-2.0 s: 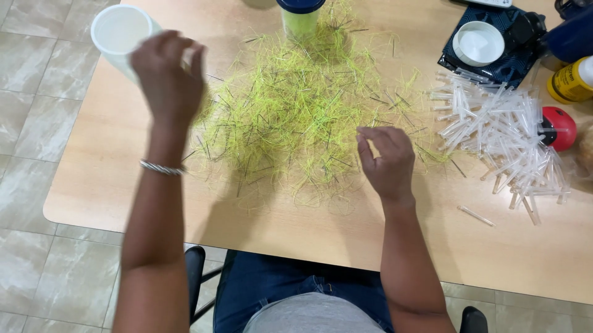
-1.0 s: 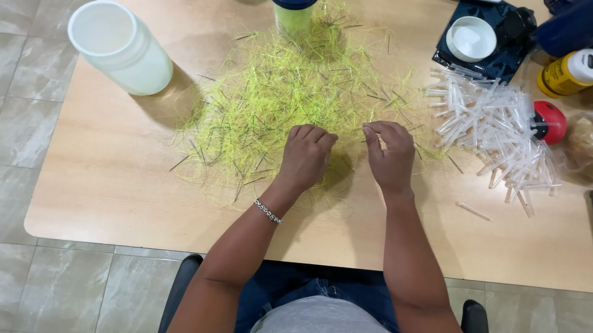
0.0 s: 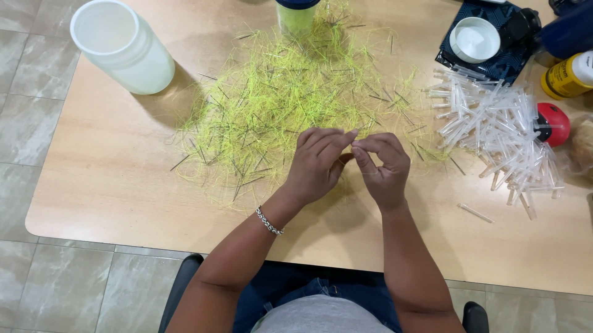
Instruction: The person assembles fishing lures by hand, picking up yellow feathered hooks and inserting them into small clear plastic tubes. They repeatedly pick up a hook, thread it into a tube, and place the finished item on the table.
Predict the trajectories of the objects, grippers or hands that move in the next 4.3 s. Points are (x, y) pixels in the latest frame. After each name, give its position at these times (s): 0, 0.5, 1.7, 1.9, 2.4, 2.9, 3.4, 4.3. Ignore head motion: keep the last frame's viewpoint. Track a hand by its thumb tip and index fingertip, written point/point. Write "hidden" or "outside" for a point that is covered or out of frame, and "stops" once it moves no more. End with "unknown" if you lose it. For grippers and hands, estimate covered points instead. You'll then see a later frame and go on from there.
metal needle with yellow line: (353, 146) (355, 150) (398, 164) (424, 165) (465, 193) (288, 103) (364, 183) (357, 168)
left hand: (354, 154)/(355, 134) (353, 156)/(356, 138) (341, 151)/(340, 151) (335, 143)/(335, 143) (310, 121)/(311, 120) (280, 107)/(285, 103) (359, 197)/(365, 156) (360, 180)/(361, 170)
right hand: (354, 146)/(356, 144) (353, 145)/(357, 142) (557, 174)/(547, 173) outside unknown

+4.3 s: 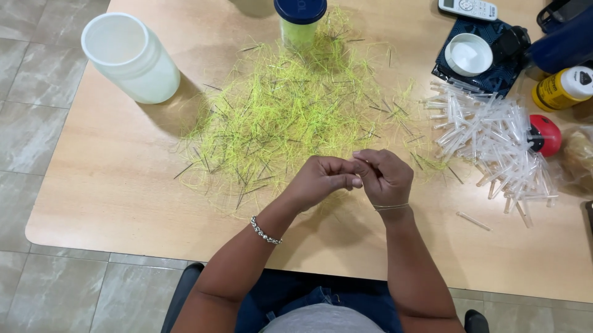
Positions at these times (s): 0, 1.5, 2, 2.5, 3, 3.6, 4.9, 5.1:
metal needle with yellow line: (357, 172) (350, 164) (356, 161) (354, 159) (339, 155) (346, 154) (345, 159) (338, 152)
left hand: (360, 183)/(361, 174) (349, 167)/(349, 157) (351, 171)/(352, 162) (349, 171)/(353, 163) (337, 154)/(338, 137) (341, 158)/(348, 144) (342, 172)/(349, 148) (338, 159)/(338, 133)
right hand: (353, 160)/(357, 155) (350, 170)/(351, 154) (358, 156)/(359, 156) (358, 155)/(356, 154) (340, 161)/(339, 163) (347, 155)/(348, 157) (350, 159)/(350, 160) (341, 163)/(344, 167)

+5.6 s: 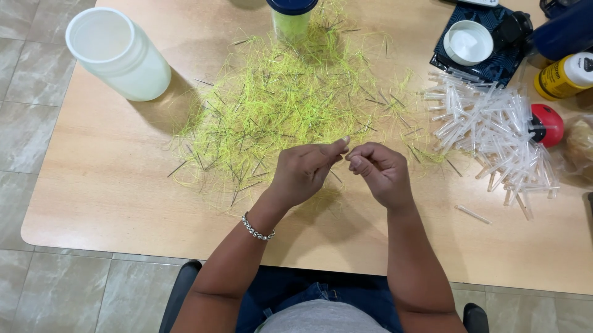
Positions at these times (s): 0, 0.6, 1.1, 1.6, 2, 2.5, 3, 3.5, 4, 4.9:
metal needle with yellow line: (344, 150) (326, 135) (294, 116) (345, 162) (341, 151) (347, 158) (349, 168) (332, 163) (247, 110) (349, 161)
left hand: (339, 155)/(346, 146) (322, 140)/(331, 131) (305, 128)/(301, 110) (348, 174)/(352, 151) (345, 161)/(344, 140) (346, 169)/(348, 149) (348, 186)/(352, 168) (327, 179)/(340, 154) (257, 128)/(248, 96) (350, 173)/(353, 150)
right hand: (353, 156)/(350, 160) (521, 148)/(518, 153) (580, 182)/(589, 162) (384, 149)/(389, 120) (369, 170)/(381, 145) (350, 162)/(353, 146) (359, 155)/(360, 155) (408, 129)/(407, 131) (484, 127)/(486, 127) (358, 160)/(359, 144)

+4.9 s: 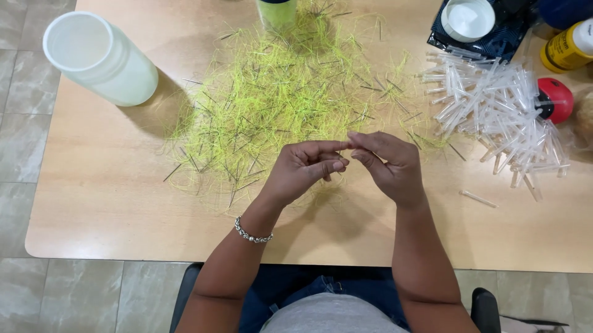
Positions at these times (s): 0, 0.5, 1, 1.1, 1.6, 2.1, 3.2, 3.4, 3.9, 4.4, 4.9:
metal needle with yellow line: (341, 154) (352, 156) (348, 166) (352, 171) (386, 217) (395, 222) (397, 137) (402, 136) (412, 134) (366, 157) (393, 227)
left hand: (342, 166)/(345, 142) (348, 170)/(350, 154) (348, 178)/(348, 158) (349, 180)/(352, 159) (379, 223)/(382, 197) (390, 218)/(386, 227) (397, 157)/(405, 117) (403, 150)/(425, 125) (386, 140)/(418, 130) (372, 176)/(380, 171) (374, 239)/(389, 234)
right hand: (350, 153)/(350, 136) (360, 152)/(361, 134) (354, 185)/(352, 166) (366, 189)/(359, 170) (395, 217)/(392, 218) (406, 223)/(408, 222) (421, 158)/(419, 155) (417, 162)/(415, 159) (454, 218)/(455, 229) (570, 259)/(569, 230) (427, 233)/(406, 207)

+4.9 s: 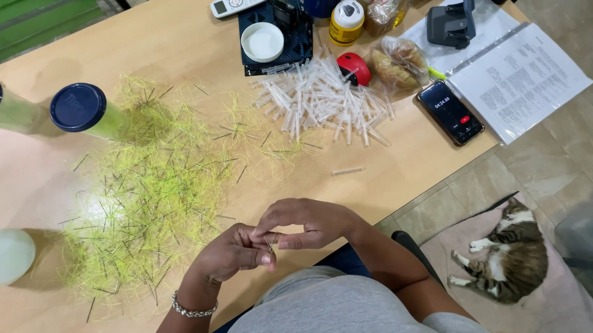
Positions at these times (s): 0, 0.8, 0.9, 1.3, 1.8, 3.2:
metal needle with yellow line: (269, 246) (271, 236) (271, 234) (265, 227) (248, 192) (216, 172)
left hand: (271, 259)/(283, 246) (271, 247)/(278, 240) (271, 247)/(274, 247) (268, 243)/(282, 219) (253, 210)/(256, 179) (234, 184)/(229, 165)
right hand: (278, 244)/(255, 233) (277, 238)/(253, 218) (275, 237)/(250, 219) (298, 184)/(287, 182) (297, 180)/(292, 170) (385, 206)/(393, 211)

